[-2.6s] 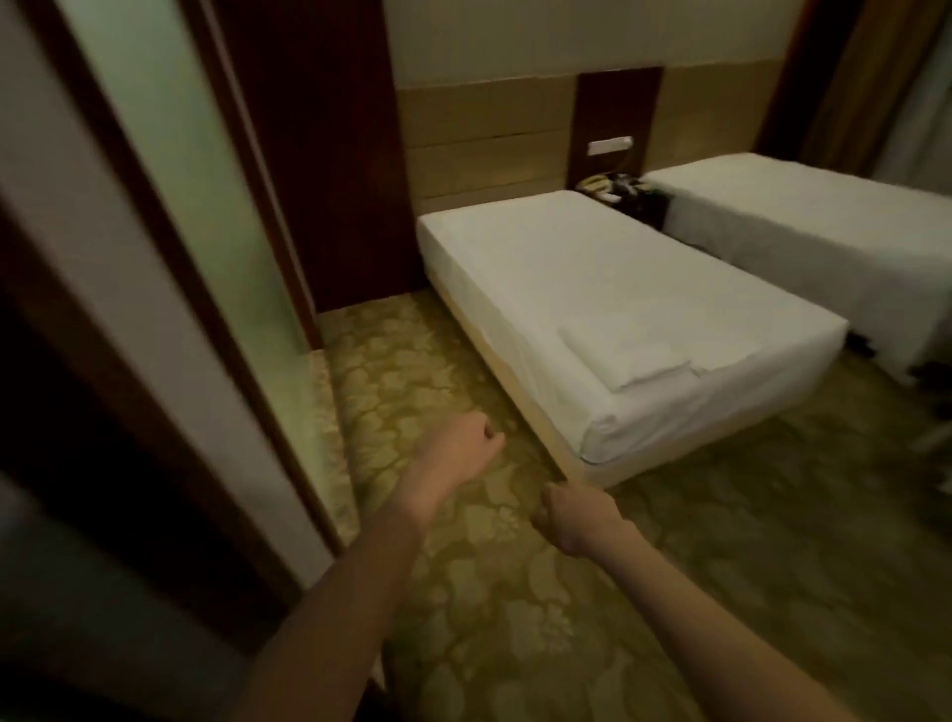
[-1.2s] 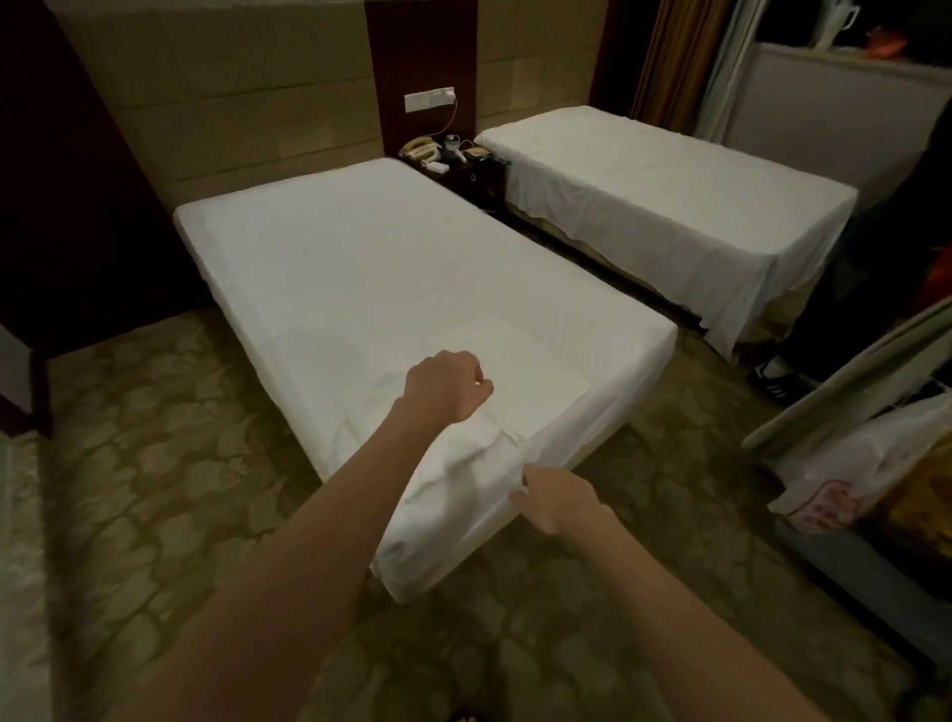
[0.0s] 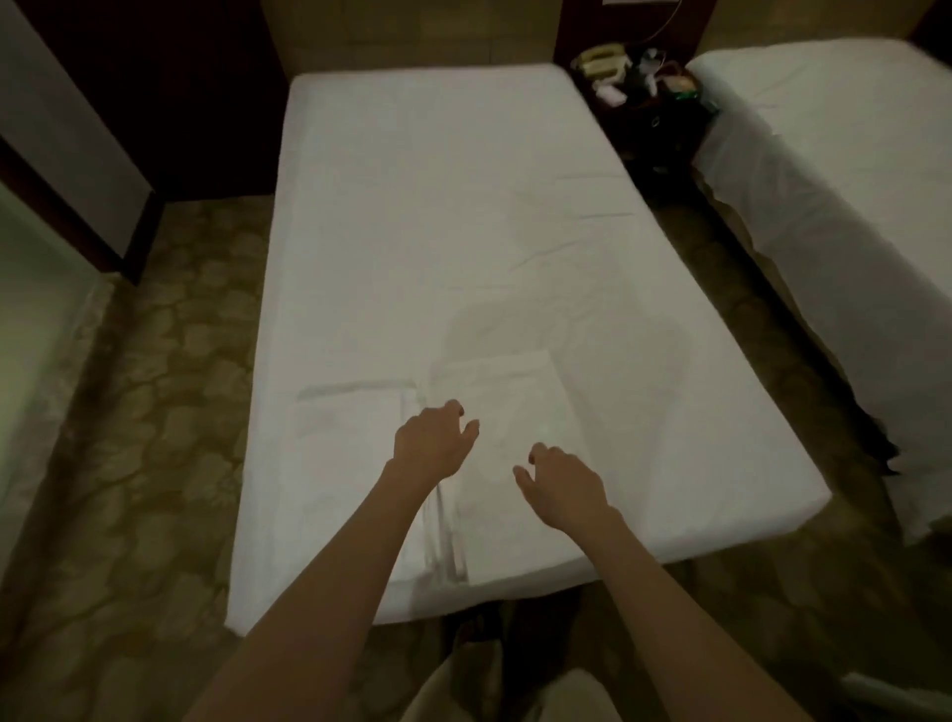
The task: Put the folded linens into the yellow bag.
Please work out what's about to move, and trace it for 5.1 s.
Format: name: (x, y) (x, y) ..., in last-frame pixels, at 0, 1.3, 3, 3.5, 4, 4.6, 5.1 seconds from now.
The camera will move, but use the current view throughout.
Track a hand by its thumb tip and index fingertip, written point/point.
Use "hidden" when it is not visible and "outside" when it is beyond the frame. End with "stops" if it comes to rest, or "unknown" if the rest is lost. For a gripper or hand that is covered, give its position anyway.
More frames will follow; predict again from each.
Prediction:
thin folded white linen: (509, 462) (508, 450) (6, 663) outside outside hidden hidden
left hand: (475, 413)/(459, 408) (482, 455)/(476, 452) outside outside unknown
right hand: (517, 461)/(533, 457) (555, 428)/(556, 410) unknown

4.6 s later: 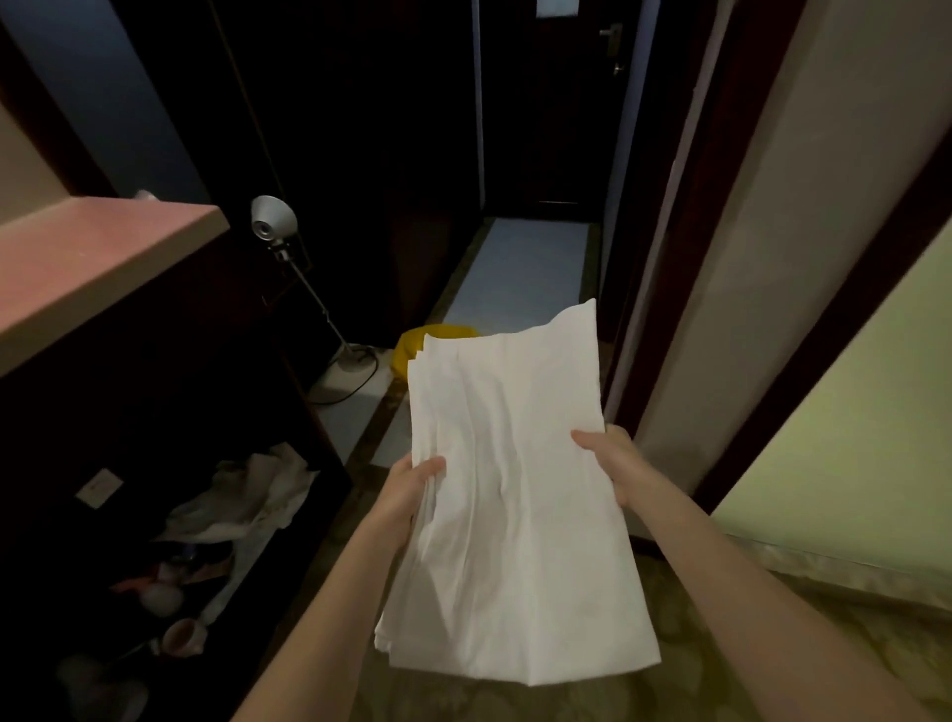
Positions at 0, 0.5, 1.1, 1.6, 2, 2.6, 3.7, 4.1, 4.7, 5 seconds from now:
yellow drawstring bag: (416, 344) (416, 344) (416, 344) (416, 344) (416, 344) (416, 344) (416, 344) (446, 360) stops
thin folded white linen: (516, 506) (486, 361) (442, 278) (459, 262) (476, 287) (484, 368) (483, 375) (487, 377) (484, 372) (474, 363)
left hand: (446, 463)/(447, 453) (432, 339)/(433, 335) (402, 259)/(404, 261) (431, 248)/(430, 252) (456, 280)/(455, 278) (473, 360)/(472, 360) (472, 375)/(479, 365) (443, 355)/(446, 346) (432, 329)/(432, 328) (436, 321)/(437, 319)
right hand: (570, 436)/(564, 433) (524, 315)/(524, 318) (472, 243)/(475, 247) (479, 237)/(481, 242) (494, 270)/(494, 273) (500, 356)/(498, 355) (479, 371)/(477, 367) (487, 374)/(485, 372) (483, 369)/(483, 367) (467, 355)/(467, 353)

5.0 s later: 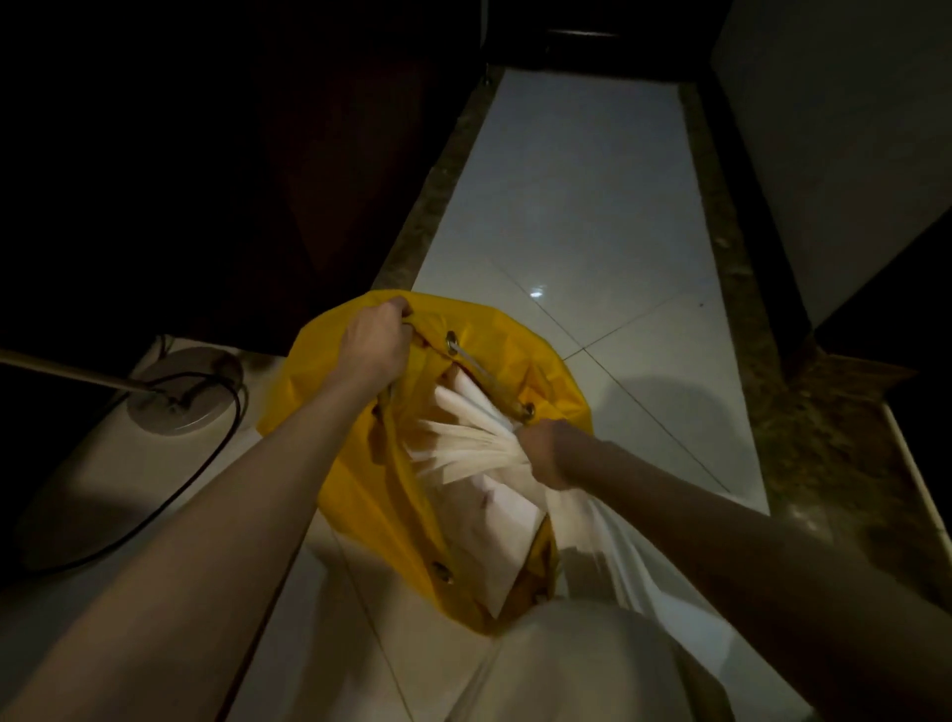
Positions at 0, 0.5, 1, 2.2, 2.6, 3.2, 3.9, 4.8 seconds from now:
yellow drawstring bag: (424, 432) (456, 416) (445, 422) (445, 422) (448, 427) stops
thin folded white linen: (550, 484) (504, 534) (507, 512) (508, 508) (494, 491) (485, 498) (498, 494) (492, 485)
left hand: (401, 316)/(406, 305) (392, 327)/(398, 318) (428, 454)/(449, 440) (482, 447)/(454, 418) (612, 493)/(580, 435) (538, 474)/(534, 456) (481, 548)/(474, 539) (443, 644)/(444, 624)
right hand: (525, 455)/(518, 435) (428, 449)/(419, 425) (474, 441)/(488, 443) (529, 427)/(515, 408) (579, 442)/(579, 450) (602, 459)/(607, 456) (513, 527)/(503, 510) (470, 570)/(447, 538)

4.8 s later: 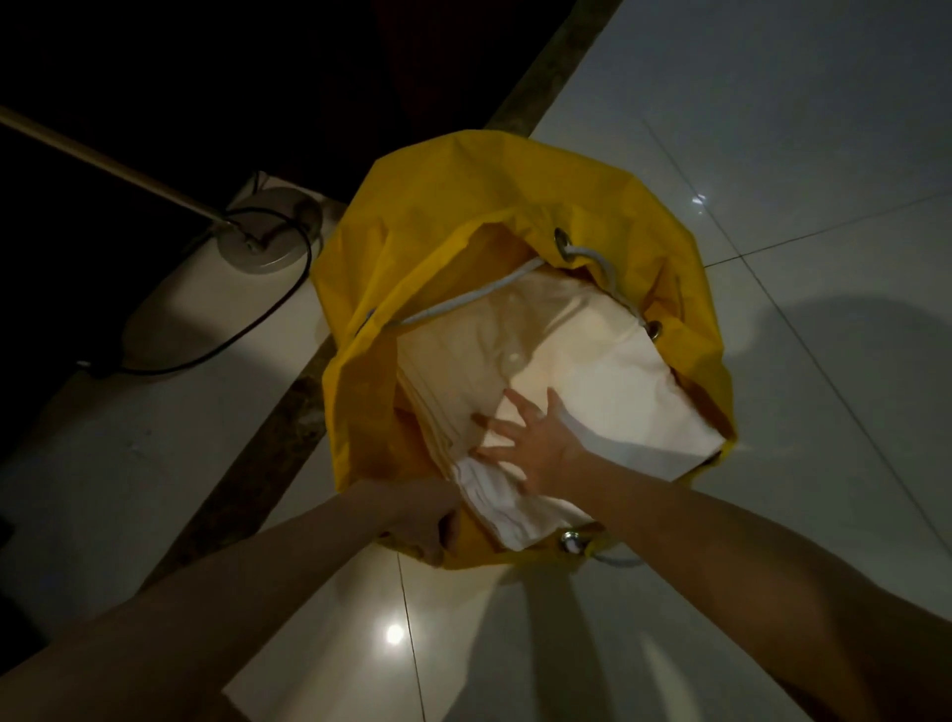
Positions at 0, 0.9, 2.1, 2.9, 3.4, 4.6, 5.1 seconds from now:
yellow drawstring bag: (513, 320) (488, 270) (488, 270) (488, 270) hidden hidden hidden
left hand: (445, 560)/(456, 537) (513, 361)/(491, 347) unknown
right hand: (501, 491)/(487, 446) (573, 357)/(573, 319) unknown

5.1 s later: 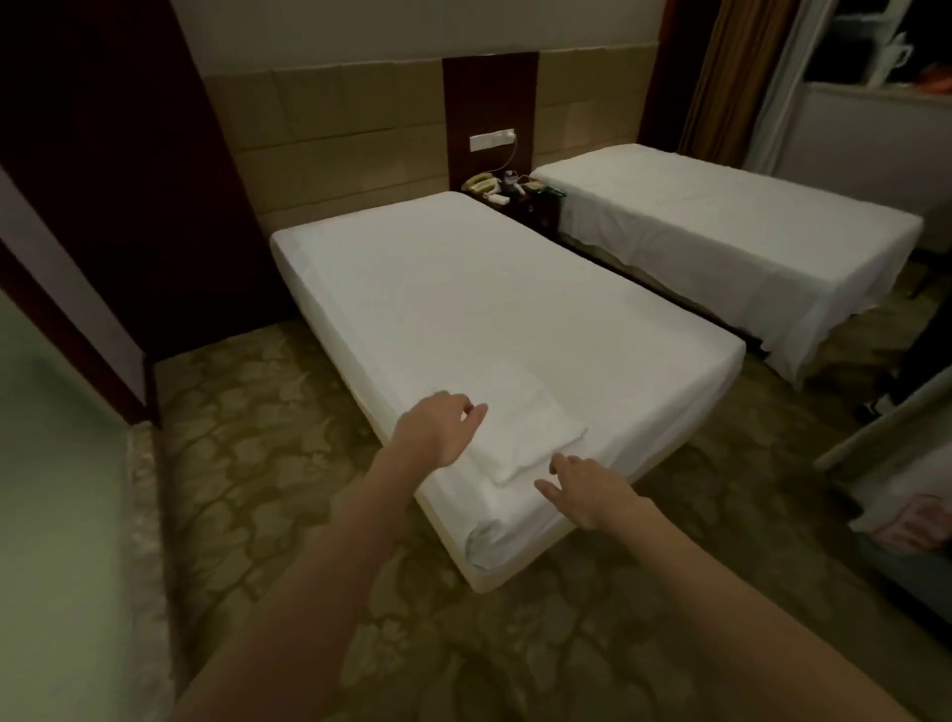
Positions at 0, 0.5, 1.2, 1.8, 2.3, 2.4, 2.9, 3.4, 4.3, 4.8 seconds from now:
thick folded white linen: (509, 420) (509, 420) (509, 420) (504, 420) (508, 420) (508, 416) (465, 355) (432, 310) outside hidden
left hand: (483, 403)/(469, 415) (492, 389)/(480, 413) (476, 343)/(470, 359) (484, 409)/(466, 435) (484, 415)/(469, 435) (483, 416)/(469, 433) (428, 347)/(410, 372) (393, 314)/(363, 339) outside unknown
right hand: (533, 477)/(553, 470) (516, 333)/(525, 331) (512, 365)/(517, 366) (517, 400)/(537, 399) (517, 395)/(526, 398) (517, 390)/(525, 390) (469, 324)/(477, 328) (424, 279)/(410, 277) outside unknown

